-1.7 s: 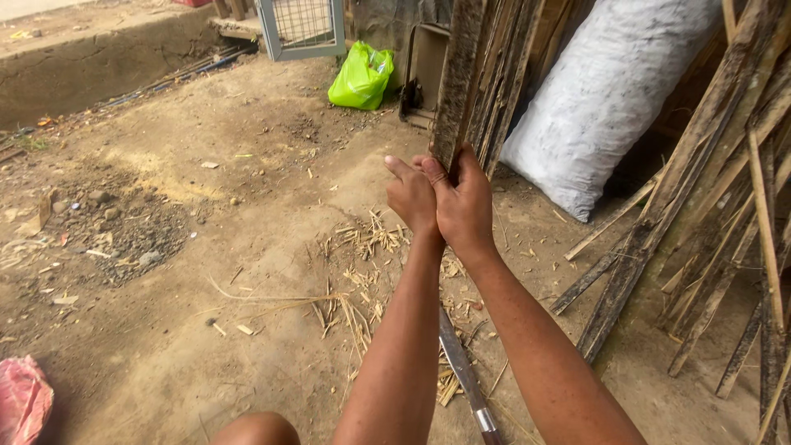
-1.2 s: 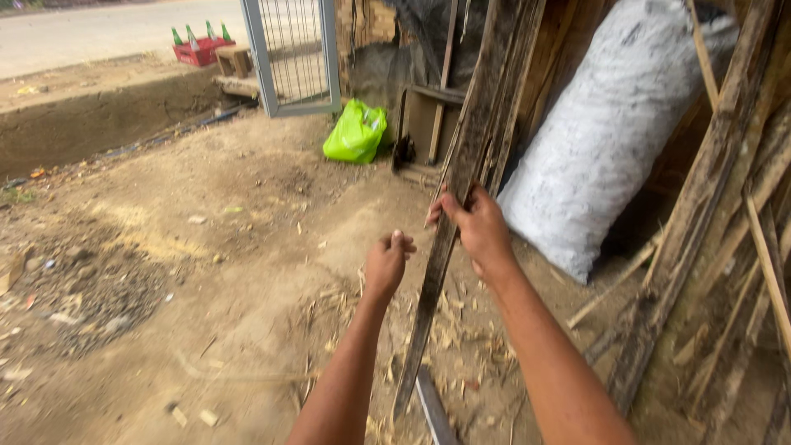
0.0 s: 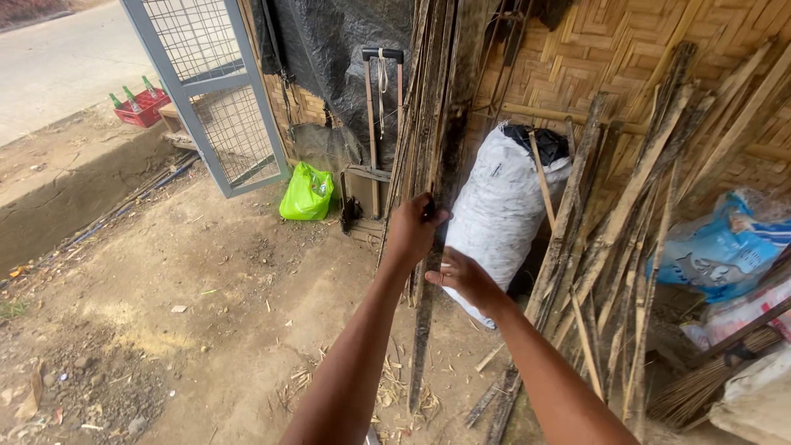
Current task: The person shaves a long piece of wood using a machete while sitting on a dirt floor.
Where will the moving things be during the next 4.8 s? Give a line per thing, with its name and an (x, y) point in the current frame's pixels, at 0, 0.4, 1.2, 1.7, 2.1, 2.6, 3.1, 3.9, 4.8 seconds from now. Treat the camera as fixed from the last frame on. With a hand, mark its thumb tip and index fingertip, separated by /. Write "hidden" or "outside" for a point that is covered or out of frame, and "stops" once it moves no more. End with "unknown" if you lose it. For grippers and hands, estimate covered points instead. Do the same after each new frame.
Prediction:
weathered pointed bamboo slat: (440, 192) (452, 151) (431, 62) (431, 62) (430, 85) (426, 147) stops
left hand: (445, 211)/(434, 208) (438, 217)/(426, 218) (361, 188)/(366, 189) (374, 160)/(372, 170) (378, 176)/(376, 188) (386, 175)/(381, 182) (375, 172)/(366, 170) (405, 226)/(397, 222) (597, 337)/(577, 329)
right hand: (427, 272)/(434, 251) (441, 177)/(446, 166) (421, 148)/(426, 149) (420, 152)/(425, 153) (415, 170)/(426, 169) (426, 166)/(431, 165) (439, 168)/(443, 164) (496, 239)/(507, 227) (766, 434)/(765, 409)

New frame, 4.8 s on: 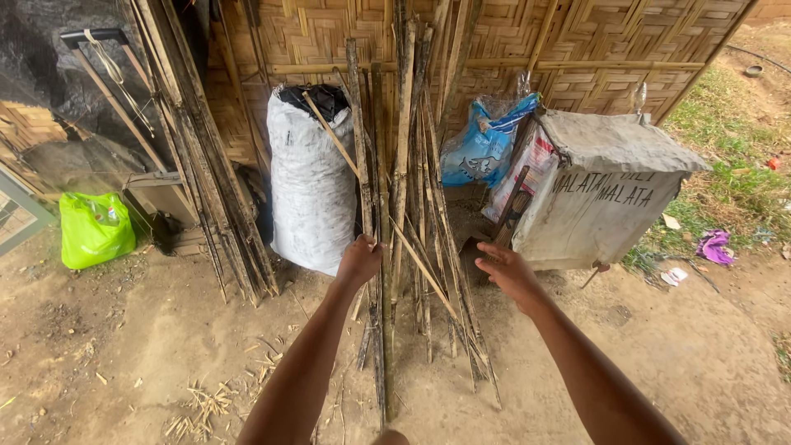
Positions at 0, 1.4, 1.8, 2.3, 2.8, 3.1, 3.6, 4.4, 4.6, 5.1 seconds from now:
long yellow-edged bamboo slat: hidden (367, 166) (367, 166) (368, 170) (371, 157) (348, 143) (300, 185) (256, 243) (218, 267) (76, 392)
left hand: (381, 243)/(371, 243) (361, 190)/(348, 188) (358, 194)/(347, 195) (349, 216)/(340, 219) (349, 217)/(343, 219) (347, 215)/(333, 207) (316, 228)/(315, 233) (256, 349)/(259, 357) (218, 402)/(218, 413) outside
right hand: (476, 261)/(479, 245) (373, 175)/(373, 170) (368, 176)/(371, 180) (370, 177)/(366, 176) (368, 167)/(366, 165) (342, 163)/(344, 160) (322, 175)/(324, 171) (279, 289)/(280, 284) (248, 321)/(248, 314) (124, 440)/(128, 427)

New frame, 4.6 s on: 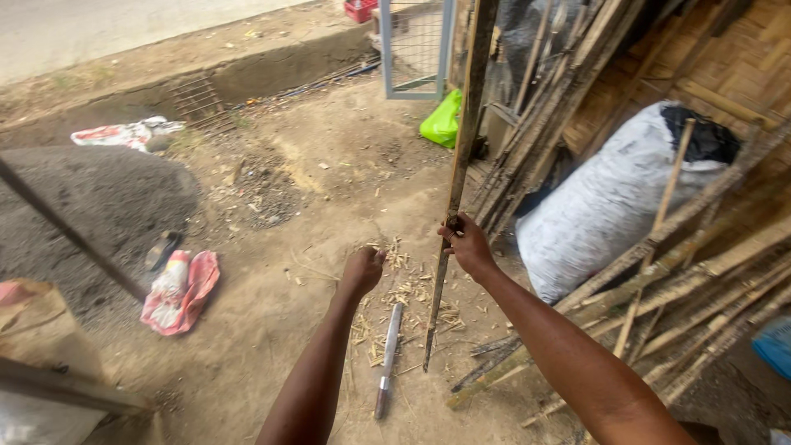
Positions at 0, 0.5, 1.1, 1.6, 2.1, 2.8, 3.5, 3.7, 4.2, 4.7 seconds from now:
machete: (389, 358) (389, 358) (389, 358) (389, 358) (389, 358) (389, 358) (389, 358) (389, 358) (393, 365) (404, 372)
long yellow-edged bamboo slat: (459, 179) (356, 169) (341, 147) (340, 141) (352, 138) (354, 192) (369, 258) (361, 263) (355, 274) (343, 278)
left hand: (384, 252)/(379, 258) (284, 246)/(282, 253) (270, 230)/(268, 236) (298, 197)/(297, 202) (340, 197)/(335, 183) (363, 203)/(359, 204) (359, 238)/(368, 225) (370, 260)/(377, 261) (364, 270)/(364, 266) (354, 276)/(347, 276)
right hand: (438, 228)/(443, 227) (345, 212)/(352, 210) (328, 199)/(334, 197) (329, 187)/(336, 187) (337, 176)/(348, 178) (362, 236)/(379, 235) (367, 268)/(371, 265) (361, 269)/(366, 260) (401, 351)/(414, 352) (395, 404)/(410, 404)

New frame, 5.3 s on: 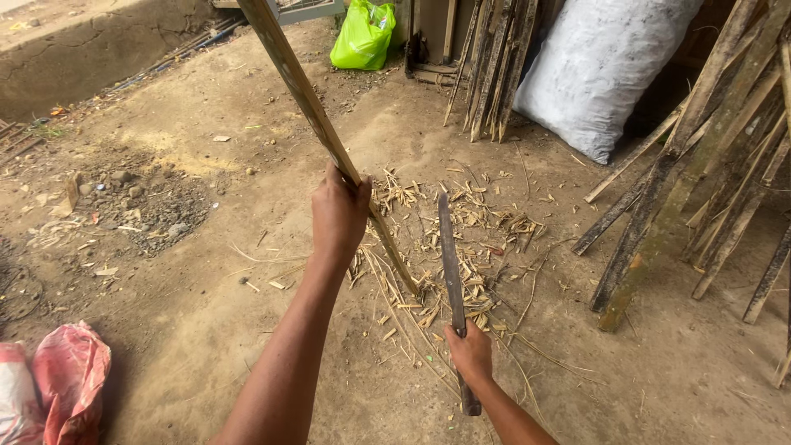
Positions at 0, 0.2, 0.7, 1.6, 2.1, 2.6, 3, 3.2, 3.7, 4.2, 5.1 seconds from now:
machete: (456, 297) (427, 319) (438, 289) (419, 348) (452, 286) (447, 277) (431, 326) (457, 275) (443, 295) (434, 330) (461, 268)
long yellow-edged bamboo slat: (334, 148) (330, 142) (326, 153) (324, 172) (320, 172) (321, 171) (311, 170) (313, 172) (320, 170) (307, 173) (311, 177)
left hand: (368, 177)/(353, 176) (369, 180)/(353, 180) (353, 167)/(346, 173) (348, 174)/(335, 178) (326, 172)/(346, 190) (321, 178)/(361, 191) (314, 181)/(360, 199) (322, 178)/(347, 187) (320, 175)/(355, 192) (309, 176)/(342, 196) (314, 181)/(347, 193)
right hand: (447, 329)/(452, 338) (424, 346)/(431, 352) (431, 320)/(437, 332) (413, 371)/(428, 367) (426, 334)/(424, 346) (428, 324)/(427, 341) (428, 349)/(430, 361) (429, 323)/(424, 336) (431, 331)/(428, 346) (427, 349)/(428, 363) (432, 318)/(427, 332)

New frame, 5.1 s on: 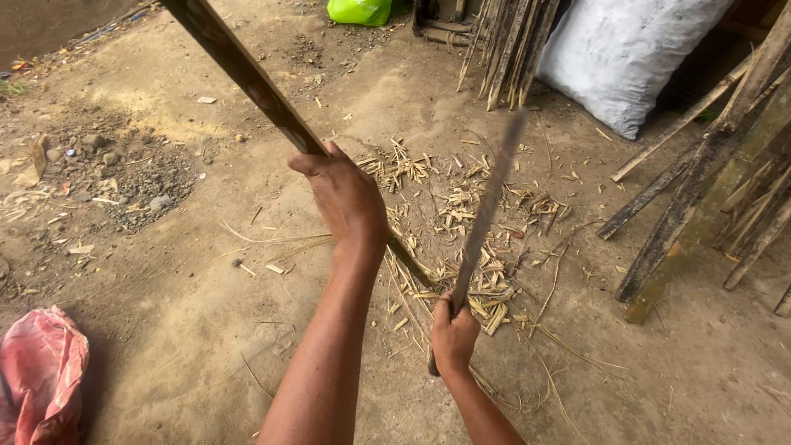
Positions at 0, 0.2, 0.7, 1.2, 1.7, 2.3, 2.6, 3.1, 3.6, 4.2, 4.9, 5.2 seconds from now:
machete: (475, 247) (431, 332) (496, 265) (460, 249) (437, 330) (430, 334) (503, 251) (439, 337) (443, 305) (442, 342) (445, 345) (472, 312)
long yellow-edged bamboo slat: (305, 142) (308, 142) (314, 152) (313, 147) (308, 150) (298, 149) (304, 150) (317, 139) (298, 132) (289, 135) (278, 135) (279, 133)
left hand: (310, 146)/(348, 163) (303, 149)/(346, 145) (324, 144)/(326, 163) (305, 149)/(350, 170) (305, 151)/(343, 165) (293, 162)/(325, 156) (312, 148)/(320, 164) (317, 143)/(364, 160) (331, 148)/(323, 155) (330, 153)/(319, 162) (311, 150)/(337, 167) (311, 149)/(333, 161)
right hand: (441, 302)/(436, 318) (425, 358)/(426, 372) (438, 316)/(432, 326) (439, 305)/(438, 320) (436, 358)/(437, 376) (425, 363)/(427, 383) (449, 309)/(444, 321) (426, 365)/(430, 378) (432, 357)/(438, 362) (434, 398)/(439, 404) (440, 408)/(445, 410) (441, 395)/(451, 394)

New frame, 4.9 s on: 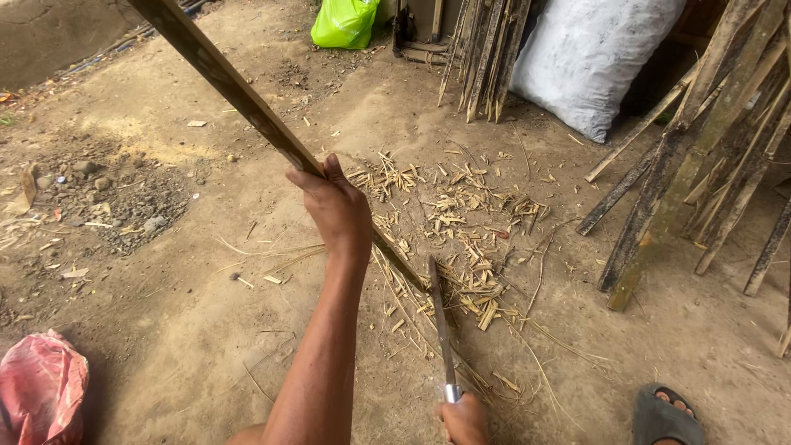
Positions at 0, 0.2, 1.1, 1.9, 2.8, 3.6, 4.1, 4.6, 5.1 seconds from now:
machete: (445, 346) (470, 313) (457, 307) (424, 295) (436, 289) (426, 319) (433, 319) (444, 222) (431, 287)
long yellow-edged bamboo slat: (288, 146) (289, 144) (254, 159) (270, 144) (273, 158) (270, 165) (264, 165) (272, 155) (266, 161)
left hand: (319, 159)/(342, 175) (320, 158)/(338, 169) (302, 139)/(315, 174) (310, 139)/(334, 170) (303, 146)/(331, 177) (291, 149)/(325, 177) (305, 147)/(305, 179) (334, 152)/(316, 184) (322, 153)/(308, 184)
right hand: (443, 408)/(449, 410) (444, 395)/(454, 394) (458, 358)/(459, 356) (440, 349)/(442, 349) (439, 331)/(442, 337) (433, 381)/(437, 384) (439, 380)/(443, 380) (440, 304)/(446, 306) (440, 338)/(442, 339)

